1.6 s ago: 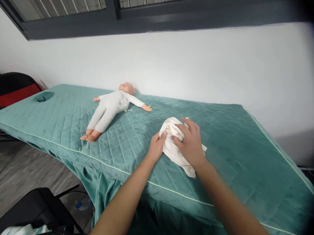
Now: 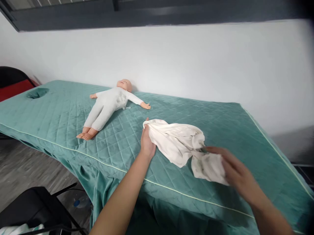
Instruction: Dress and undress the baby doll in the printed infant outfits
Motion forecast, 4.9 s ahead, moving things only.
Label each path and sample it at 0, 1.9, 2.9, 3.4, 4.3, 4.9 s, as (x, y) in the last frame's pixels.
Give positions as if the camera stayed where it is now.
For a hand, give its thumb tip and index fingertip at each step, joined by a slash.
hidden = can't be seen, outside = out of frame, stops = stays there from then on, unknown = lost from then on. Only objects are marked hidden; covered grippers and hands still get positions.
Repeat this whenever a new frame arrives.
printed white baby shirt: (176, 141) (178, 142) (178, 143) (174, 144) (193, 145) (171, 143)
crumpled white baby pants: (210, 166) (243, 149) (257, 158) (272, 167) stops
left hand: (147, 123)/(148, 118) (157, 126)/(155, 124) (156, 122)/(154, 123) (164, 114)/(171, 107) (147, 113)/(145, 114) (163, 128)/(165, 125)
right hand: (219, 159)/(209, 151) (247, 156)/(254, 150) (250, 164)/(259, 146) (193, 114)/(182, 113) (253, 119)/(240, 118) (177, 132)/(179, 125)

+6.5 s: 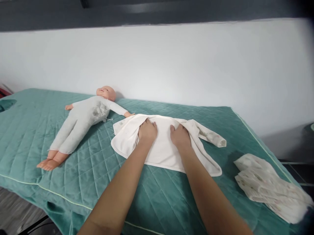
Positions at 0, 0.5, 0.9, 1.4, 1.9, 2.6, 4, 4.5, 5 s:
printed white baby shirt: (164, 142) (166, 143) (161, 141) (157, 141) (159, 139) (153, 139) (160, 144) stops
left hand: (154, 122)/(147, 118) (159, 131)/(149, 123) (160, 147)/(155, 137) (118, 135)/(116, 129) (116, 131)/(116, 124) (126, 145)/(125, 140) (130, 152)/(130, 157) stops
right hand: (174, 125)/(182, 123) (172, 125)/(180, 124) (170, 131)/(178, 125) (172, 153)/(169, 149) (175, 166)/(177, 171) (153, 150)/(153, 139) (201, 127)/(202, 124) (210, 137)/(215, 131) (223, 134)/(230, 126)

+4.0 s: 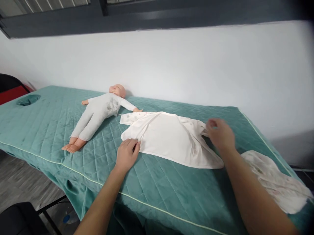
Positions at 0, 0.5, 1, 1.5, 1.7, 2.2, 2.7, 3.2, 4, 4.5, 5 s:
left hand: (140, 142)/(139, 147) (139, 142)/(137, 147) (139, 142)/(137, 147) (139, 143)/(138, 148) (139, 143)/(138, 148) (139, 143)/(138, 148) (140, 143)/(138, 148) (140, 143)/(138, 148) (180, 154)/(179, 155) (184, 155)/(189, 150) (213, 172)/(219, 168)
right hand: (206, 124)/(207, 121) (214, 134)/(220, 129) (228, 132)/(235, 124) (227, 132)/(229, 125) (203, 131)/(203, 128) (198, 133)/(203, 135) (200, 134)/(198, 125) (191, 140)/(185, 135) (183, 128)/(185, 131) (193, 119)/(193, 123) (199, 122)/(199, 123)

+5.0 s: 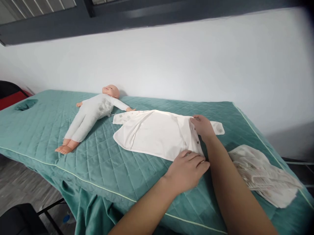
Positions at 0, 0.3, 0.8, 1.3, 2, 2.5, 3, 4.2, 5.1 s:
baby doll: (96, 108) (96, 108) (96, 108) (96, 108) (96, 108) (96, 108) (96, 108) (161, 125) (156, 126)
printed white baby shirt: (158, 134) (158, 134) (157, 134) (158, 134) (159, 135) (159, 135) (159, 135) (159, 135) (145, 134)
left hand: (202, 167)/(208, 163) (201, 172)/(203, 167) (196, 162)/(198, 157) (179, 155)/(180, 155) (163, 158)/(166, 160) (72, 126)/(70, 122) (82, 111)/(89, 113) unknown
right hand: (191, 118)/(191, 119) (191, 121)/(191, 120) (176, 131)/(178, 120) (187, 124)/(186, 124) (175, 125)/(174, 124) (122, 107)/(124, 103) (100, 89)/(108, 93) (166, 100)/(172, 98) (136, 113)/(137, 110)

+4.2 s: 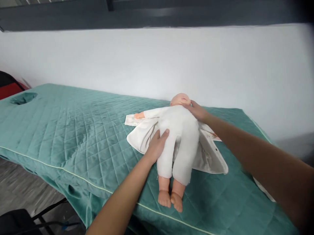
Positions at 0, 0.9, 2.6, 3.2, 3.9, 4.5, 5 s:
baby doll: (179, 130) (178, 131) hidden (197, 142) stops
printed white baby shirt: (200, 149) (156, 138) (162, 135) (162, 137) (164, 135) (170, 131) (170, 125)
right hand: (183, 104)/(187, 102) (150, 115)/(151, 112) unknown

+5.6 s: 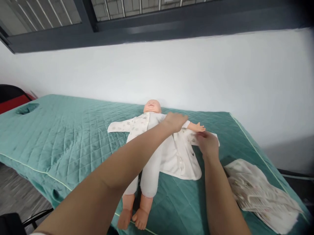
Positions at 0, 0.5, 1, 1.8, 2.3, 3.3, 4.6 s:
printed white baby shirt: (171, 149) (173, 149) (175, 149) (154, 137) (151, 134) (147, 135) (147, 135)
left hand: (178, 124)/(184, 120) (175, 126)/(178, 124) (176, 131)/(178, 124) unknown

